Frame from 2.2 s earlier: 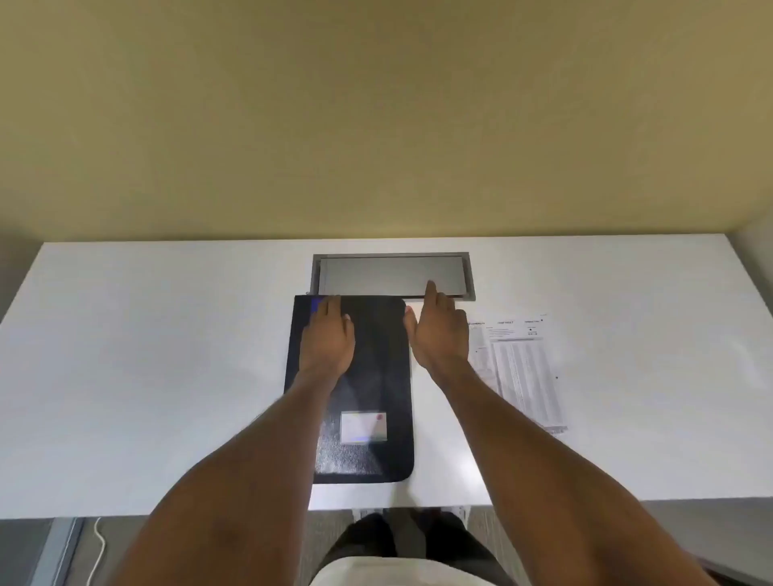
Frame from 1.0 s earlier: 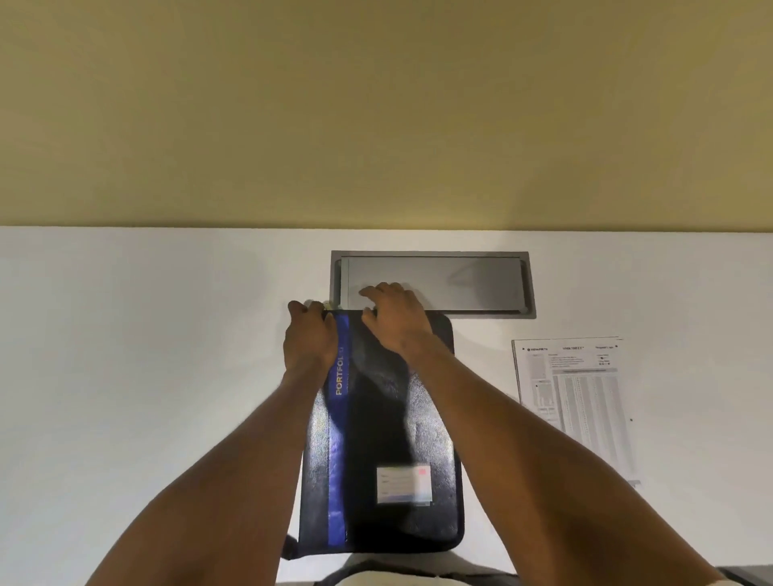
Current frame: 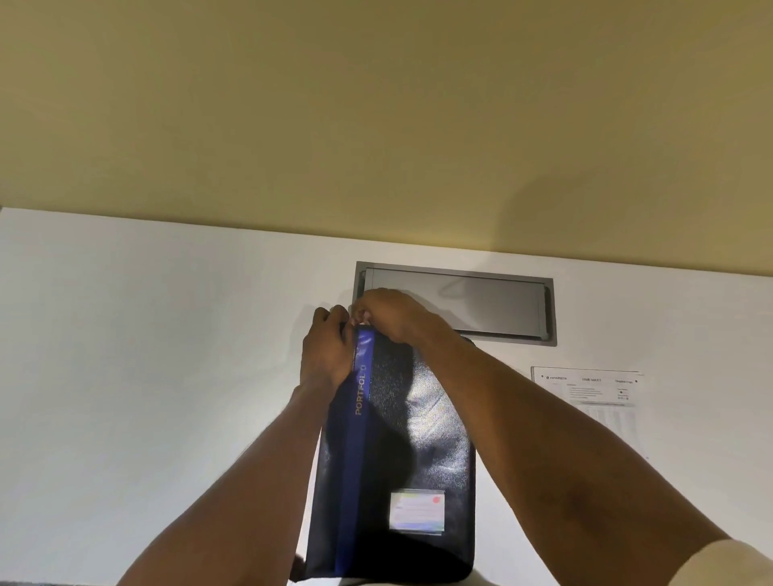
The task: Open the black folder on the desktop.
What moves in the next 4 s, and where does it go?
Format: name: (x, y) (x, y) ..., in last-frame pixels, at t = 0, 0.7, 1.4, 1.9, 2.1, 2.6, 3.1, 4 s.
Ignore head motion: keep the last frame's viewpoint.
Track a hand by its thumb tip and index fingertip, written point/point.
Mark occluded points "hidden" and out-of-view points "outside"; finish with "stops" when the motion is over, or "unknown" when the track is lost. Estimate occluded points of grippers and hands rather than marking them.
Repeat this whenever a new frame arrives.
left hand: (346, 321)/(348, 326) (344, 318)/(348, 326) (334, 318)/(341, 325) (330, 319)/(333, 326) (331, 320)/(335, 327) (349, 355)/(339, 330) outside/(437, 498) outside/(423, 505)
right hand: (371, 319)/(362, 326) (381, 324)/(376, 327) (480, 338)/(464, 335) (486, 393)/(480, 389) (483, 418)/(477, 418) (482, 467)/(475, 470) (487, 463)/(477, 463) outside

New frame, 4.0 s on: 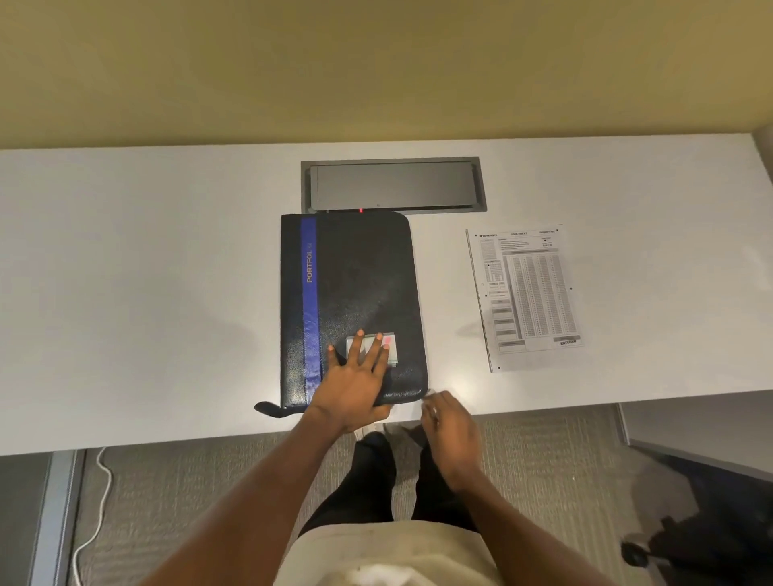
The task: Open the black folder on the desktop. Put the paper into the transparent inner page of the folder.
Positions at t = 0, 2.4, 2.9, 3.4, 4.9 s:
black zippered portfolio folder: (351, 307) hidden hidden hidden (311, 315)

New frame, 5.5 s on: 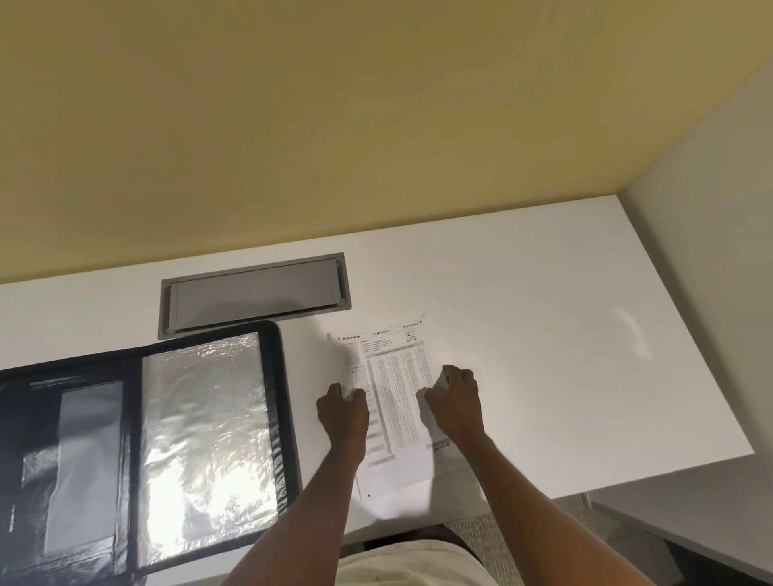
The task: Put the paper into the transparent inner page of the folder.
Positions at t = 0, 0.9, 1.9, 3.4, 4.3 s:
black zippered portfolio folder: (130, 463) (130, 463) (130, 463) (133, 460) (147, 489)
printed white paper sheets: (393, 405) (391, 354) (389, 368) (272, 386) (261, 380)
left hand: (357, 396)/(355, 403) (358, 352)/(357, 329) (359, 381)/(349, 358) (174, 386)/(148, 340) (187, 400)/(169, 364)
right hand: (429, 393)/(440, 380) (424, 347)/(421, 335) (416, 376)/(413, 367) (309, 394)/(308, 395) (294, 394)/(293, 387)

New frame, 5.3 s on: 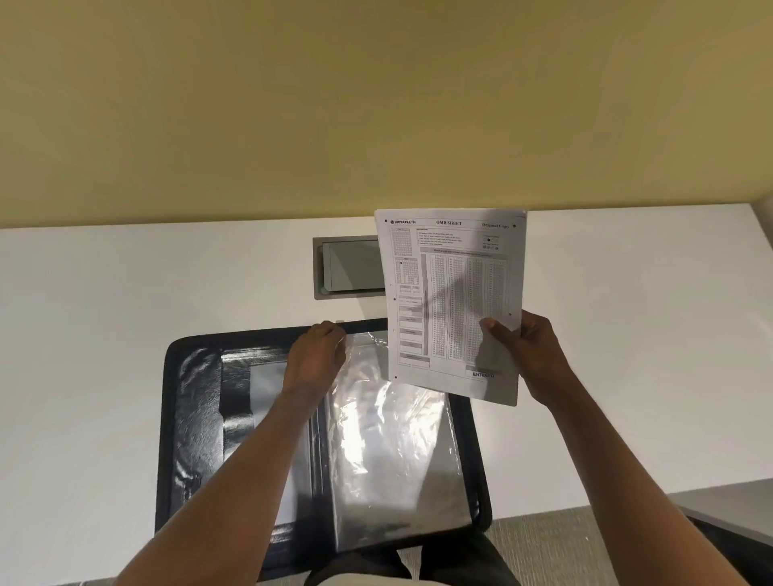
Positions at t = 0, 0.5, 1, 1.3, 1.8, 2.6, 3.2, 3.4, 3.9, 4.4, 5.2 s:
black zippered portfolio folder: (322, 445) (320, 440) (323, 432) (324, 428) (325, 422) (326, 421) (325, 419) (325, 417) (326, 408) stops
printed white paper sheets: (453, 304) (434, 256) (378, 250) (358, 258) (353, 263) (350, 268) (358, 280) (361, 283) (365, 280) (364, 280) (369, 284)
left hand: (339, 347)/(341, 346) (359, 342)/(361, 341) (378, 348)/(381, 350) (381, 343)/(384, 342) (437, 334)/(428, 341) (429, 345)/(435, 339) (430, 335)/(431, 339) (437, 338)/(433, 342) (433, 336)/(427, 348) (417, 336)/(422, 342) (423, 331)/(431, 324)
right hand: (490, 321)/(481, 317) (473, 275)/(468, 275) (427, 253)/(420, 255) (399, 261)/(392, 256) (392, 268)/(386, 260) (385, 270)/(384, 260) (390, 281)/(389, 274) (394, 283)/(395, 277) stops

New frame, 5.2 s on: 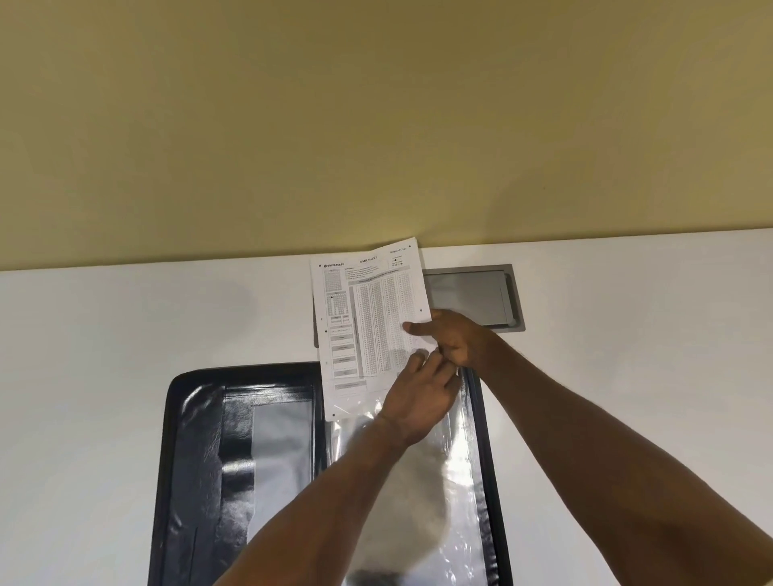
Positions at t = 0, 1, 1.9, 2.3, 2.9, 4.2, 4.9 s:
printed white paper sheets: (373, 332) (378, 336) (382, 357) (384, 361) (390, 384) (395, 399) (401, 453)
left hand: (434, 385)/(443, 376) (430, 391)/(442, 379) (430, 378)/(443, 372) (444, 381)/(448, 375) (407, 393)/(410, 378) (375, 316)/(381, 312) (388, 366)/(391, 354)
right hand: (404, 329)/(400, 323) (410, 338)/(407, 336) (443, 354)/(437, 355) (439, 336)/(442, 336) (436, 336)/(442, 342) (446, 391)/(456, 376) (451, 381)/(457, 365)

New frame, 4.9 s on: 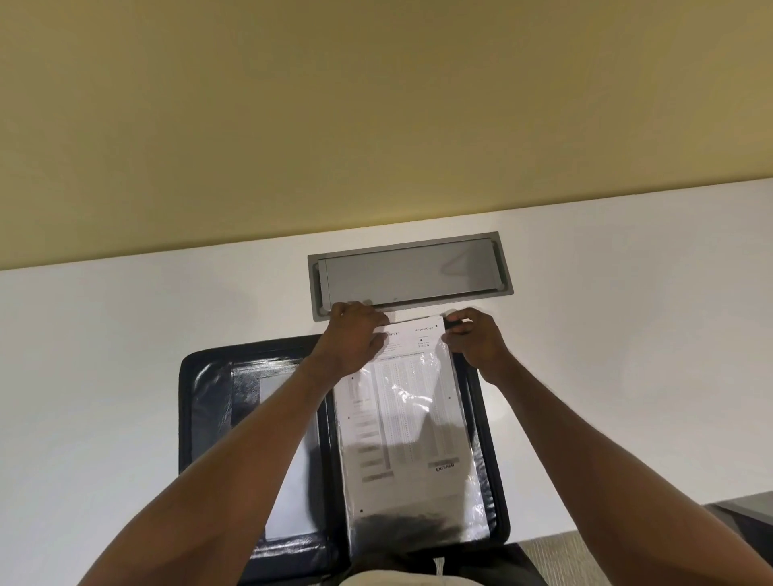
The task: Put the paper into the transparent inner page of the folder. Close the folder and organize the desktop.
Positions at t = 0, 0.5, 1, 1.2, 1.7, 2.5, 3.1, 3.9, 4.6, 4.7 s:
black zippered portfolio folder: (333, 445) (334, 447) (333, 447) (333, 447) (333, 448) (334, 449) (334, 449) (365, 433) (375, 460) (382, 470)
printed white paper sheets: (399, 408) (408, 441) (407, 441) (407, 441) (425, 457) stops
left hand: (384, 333)/(386, 323) (398, 357)/(398, 342) (395, 353)/(397, 343) (393, 349)/(390, 344) (377, 341)/(373, 333) (395, 391)/(401, 358) (247, 404)/(217, 375) (230, 394)/(205, 400) (227, 378)/(222, 374) (251, 372)/(245, 371)
right hand: (444, 344)/(449, 329) (445, 342)/(449, 327) (445, 338)/(443, 332) (445, 338)/(444, 334) (451, 339)/(446, 334) (418, 432)/(417, 399) (444, 479)/(456, 435) (474, 460)/(490, 417) (456, 483)/(464, 441) (424, 486)/(435, 439)

